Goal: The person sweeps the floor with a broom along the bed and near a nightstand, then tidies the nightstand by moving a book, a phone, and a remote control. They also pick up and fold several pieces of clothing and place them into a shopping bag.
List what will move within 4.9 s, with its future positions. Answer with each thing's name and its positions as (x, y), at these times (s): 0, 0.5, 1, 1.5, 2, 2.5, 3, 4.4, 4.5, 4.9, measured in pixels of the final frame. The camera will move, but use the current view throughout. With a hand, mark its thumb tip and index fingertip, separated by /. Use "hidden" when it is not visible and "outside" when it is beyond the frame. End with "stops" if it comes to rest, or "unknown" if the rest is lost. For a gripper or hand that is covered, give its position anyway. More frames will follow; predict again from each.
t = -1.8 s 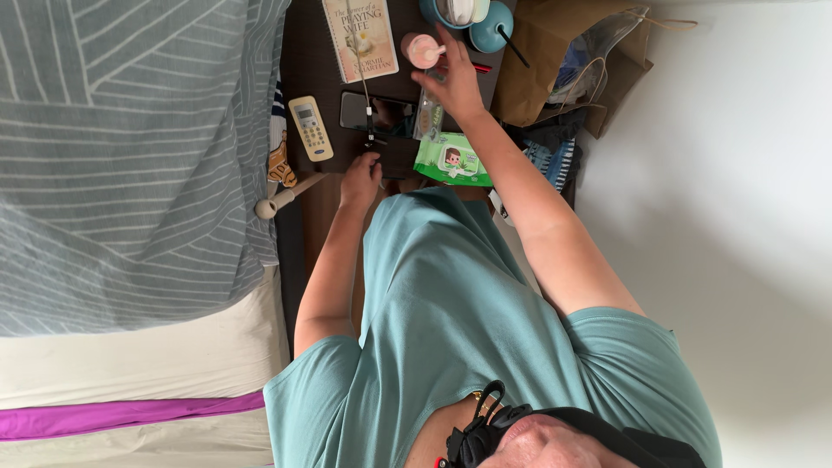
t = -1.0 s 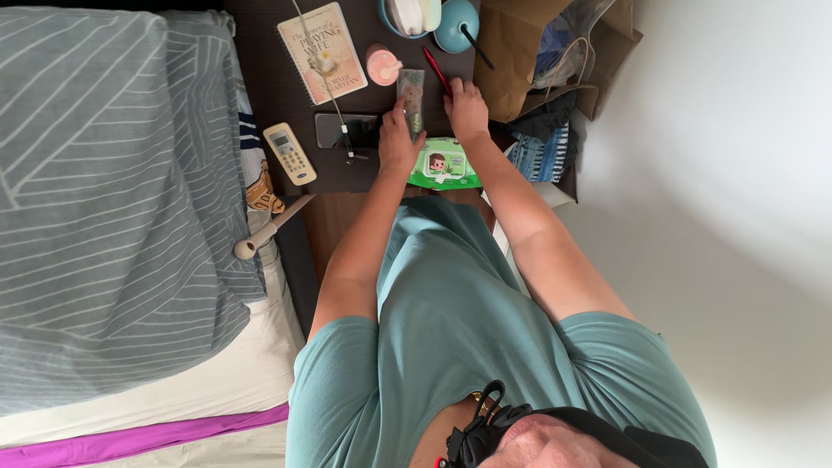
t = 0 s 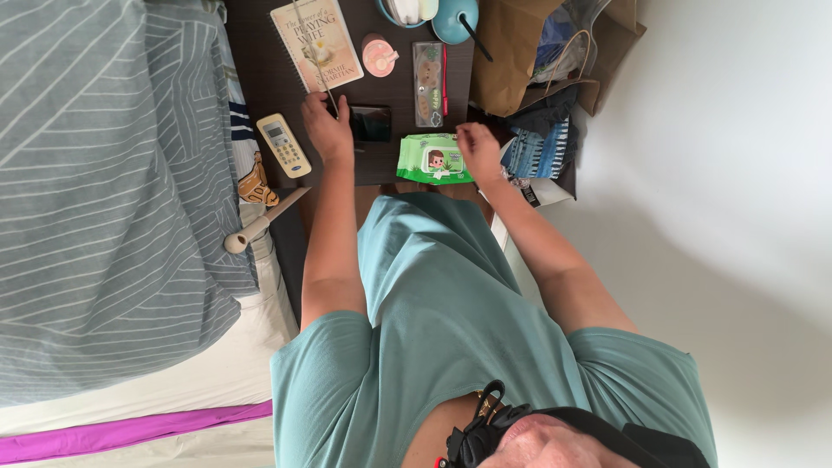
spiral-bound book: (317, 44) (317, 44) (321, 43) (317, 38) (308, 51) (311, 55) (285, 79) (345, 165) stops
clear plastic pencil case: (428, 85) (428, 85) (428, 85) (428, 85) (428, 85) (428, 85) (428, 85) (426, 85) (425, 86) (390, 81)
white charging cable: (322, 81) (316, 84) (304, 86) (296, 89) (290, 94) (290, 94) (273, 101) (291, 84) stops
left hand: (342, 98)/(326, 99) (328, 108)/(323, 113) (317, 131)/(314, 129) (311, 144)/(310, 141) (307, 150)/(305, 147) (307, 151)/(306, 147) (298, 152)/(290, 145) (330, 161)/(334, 161) stops
right hand: (460, 133)/(461, 128) (365, 122)/(361, 95) (318, 87)/(329, 52) (306, 82)/(338, 22) (309, 82)/(352, 15) (315, 76)/(339, 56) (325, 129)/(318, 108) (438, 114)/(445, 82) (439, 112)/(441, 78) (408, 101)/(401, 64)

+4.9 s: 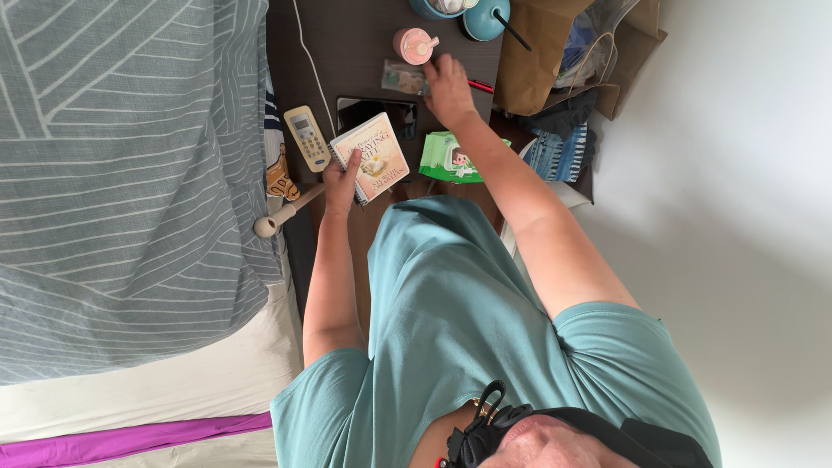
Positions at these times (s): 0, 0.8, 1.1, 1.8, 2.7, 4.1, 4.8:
spiral-bound book: (372, 157) (371, 157) (377, 157) (386, 153) (494, 87) (463, 86) (463, 86)
cream remote control: (308, 138) (308, 138) (308, 138) (308, 138) (308, 138) (298, 133) (326, 139)
red pen: (478, 86) (454, 71) (444, 71) (395, 64) (402, 65) stops
white charging cable: (316, 75) (316, 75) (316, 75) (316, 75) (330, 76) (379, 83) (390, 77)
left hand: (357, 152)/(358, 153) (356, 153)/(359, 155) (364, 152)/(366, 154) (375, 145)/(376, 149) (356, 150)/(350, 131) (323, 139)/(293, 134) (332, 129)/(317, 134)
right hand: (430, 99)/(426, 62) (482, 82)/(480, 73) (466, 63)/(466, 54) (434, 72)/(439, 61) (509, 90)/(509, 81) (409, 166)/(399, 169) (420, 163)/(416, 147)

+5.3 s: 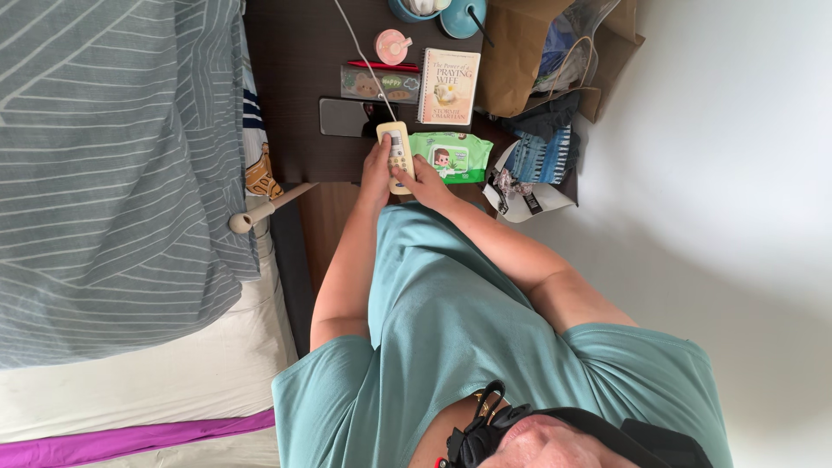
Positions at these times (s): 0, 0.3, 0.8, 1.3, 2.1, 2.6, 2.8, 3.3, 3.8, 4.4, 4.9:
black smartphone: (358, 118) (358, 118) (358, 118) (358, 118) (354, 119) (355, 119) (356, 118) (372, 145) (323, 107) (319, 102) (320, 96)
cream remote control: (397, 157) (403, 166) (419, 159) (463, 87) (466, 79) stops
white charging cable: (373, 75) (378, 75) (363, 74) (320, 79) (318, 83) (321, 85) (322, 86) (326, 88) (331, 51) (336, 38) (327, 20)
left hand: (383, 138)/(397, 139) (370, 136)/(400, 140) (377, 149)/(380, 135) (328, 150)/(329, 141) (318, 149)/(319, 139) (320, 151)/(321, 141) (320, 150)/(320, 141) (325, 151)/(324, 142) (330, 148)/(327, 144) (333, 152)/(327, 145) (339, 172)/(336, 162)
right hand: (395, 173)/(395, 166) (404, 180)/(405, 176) (420, 171)/(419, 163) (454, 99)/(474, 84) (370, 144)/(361, 113) (369, 146)/(363, 95) (371, 147)/(364, 96) (388, 166)/(371, 122) (322, 110)/(307, 110) (338, 156)/(308, 143) (429, 209)/(419, 197)

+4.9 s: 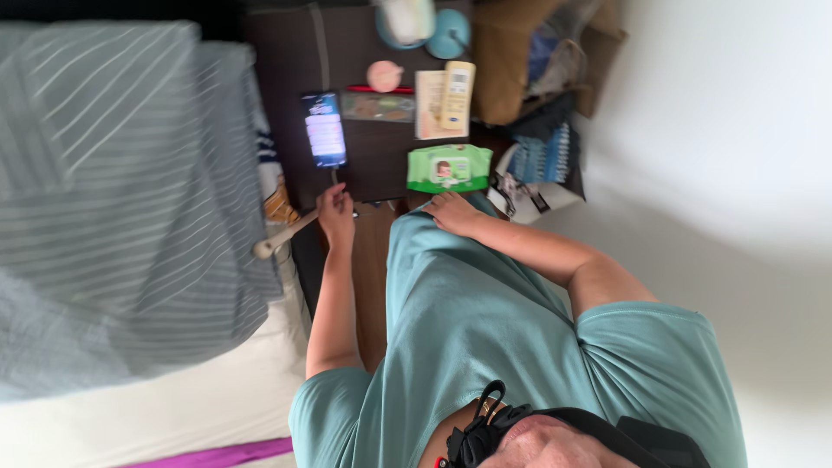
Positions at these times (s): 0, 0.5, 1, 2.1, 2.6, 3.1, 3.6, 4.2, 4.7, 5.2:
black garment: (541, 120) (541, 120) (541, 120) (530, 147) (543, 165) (539, 199) (471, 242) (420, 231) stops
blue patterned garment: (541, 157) (541, 157) (541, 157) (554, 182) (578, 219) (575, 260) (561, 227) (569, 203) (532, 157) (528, 157)
pink floral garment: (511, 190) (511, 190) (511, 190) (511, 190) (511, 190) (511, 190) (511, 190) (511, 190) (511, 190) (526, 119)
left hand: (347, 196)/(343, 187) (423, 193)/(424, 186) (511, 160)/(512, 140) (538, 190)/(511, 170) (543, 222)/(548, 202) (539, 248)/(542, 238) (505, 255)/(481, 260) (468, 259)/(444, 245) (462, 257)/(441, 248) (461, 256)/(439, 244)
right hand: (435, 221)/(425, 210) (487, 223)/(484, 213) (535, 218)/(545, 223) (565, 168)/(542, 158) (585, 195)/(566, 179) (567, 244)/(546, 233) (564, 234)/(562, 224) (580, 200)/(572, 198) (535, 156)/(552, 159) (534, 156)/(522, 166)

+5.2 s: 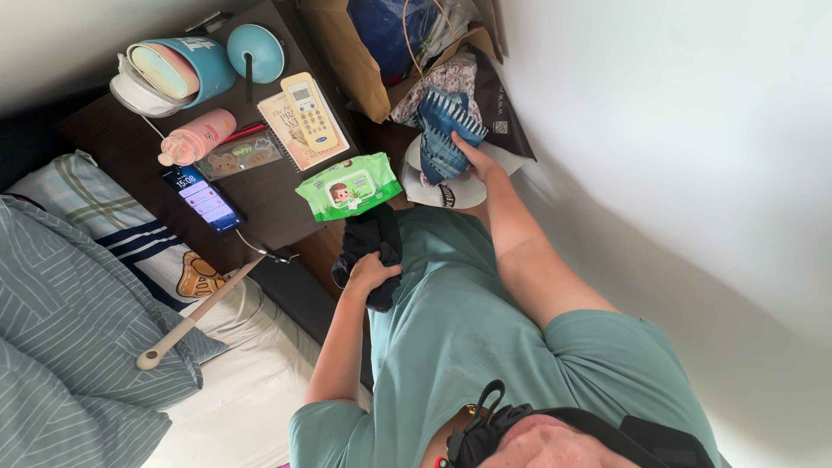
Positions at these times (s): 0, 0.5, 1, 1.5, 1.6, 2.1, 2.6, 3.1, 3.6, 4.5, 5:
black garment: (370, 247) (371, 248) (374, 251) (380, 278) (376, 294) (275, 424) (212, 415) stops
blue patterned garment: (449, 133) (446, 128) (461, 131) (524, 189) (524, 205) (436, 305) (384, 354) (385, 365) (409, 324) (395, 333) (399, 341)
pink floral garment: (435, 86) (440, 79) (443, 102) (475, 172) (468, 189) (381, 309) (319, 364) (346, 331) (412, 286) (390, 292) (388, 305)
white printed shopping bag: (474, 146) (474, 146) (474, 146) (474, 146) (474, 146) (474, 146) (474, 146) (474, 146) (443, 192) (436, 159) (433, 183)
left hand: (400, 270)/(382, 259) (402, 268)/(383, 256) (407, 272)/(385, 252) (403, 309)/(396, 294) (396, 331)/(392, 317) outside (253, 426)/(277, 377) (380, 381)/(363, 342) (398, 323)/(392, 294) (383, 333)/(375, 307) (385, 343)/(377, 318)
right hand: (451, 131)/(456, 138) (457, 127)/(449, 137) (479, 132)/(468, 134) (549, 199)/(514, 186) (548, 208)/(514, 196) (450, 302)/(428, 292) (402, 352)/(381, 343) (390, 367)/(389, 334) (439, 193)/(442, 195) (421, 149)/(430, 146) (474, 154)/(471, 154)

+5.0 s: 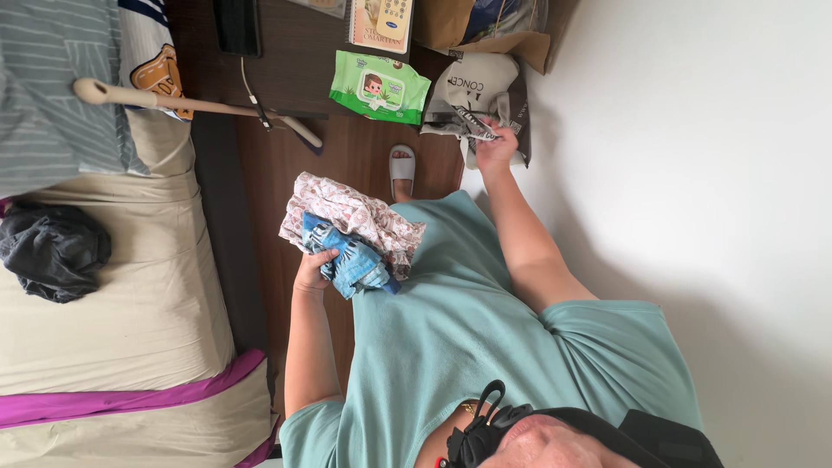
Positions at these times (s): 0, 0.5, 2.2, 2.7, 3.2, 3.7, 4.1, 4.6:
blue patterned garment: (347, 257) (330, 277) (282, 444) (269, 463) (192, 460) (146, 434) outside outside
pink floral garment: (355, 217) (332, 239) (251, 451) outside outside (104, 462) outside outside
white printed shopping bag: (478, 107) (494, 111) hidden outside (66, 467) (37, 453) (45, 457) (56, 436)
left hand: (335, 251)/(333, 227) (317, 269)/(312, 242) (282, 424)/(273, 411) (274, 447)/(267, 438) (211, 446)/(205, 441) (156, 418)/(141, 439) (74, 451)/(33, 451) outside
right hand: (499, 122)/(496, 121) (537, 138)/(529, 144) unknown

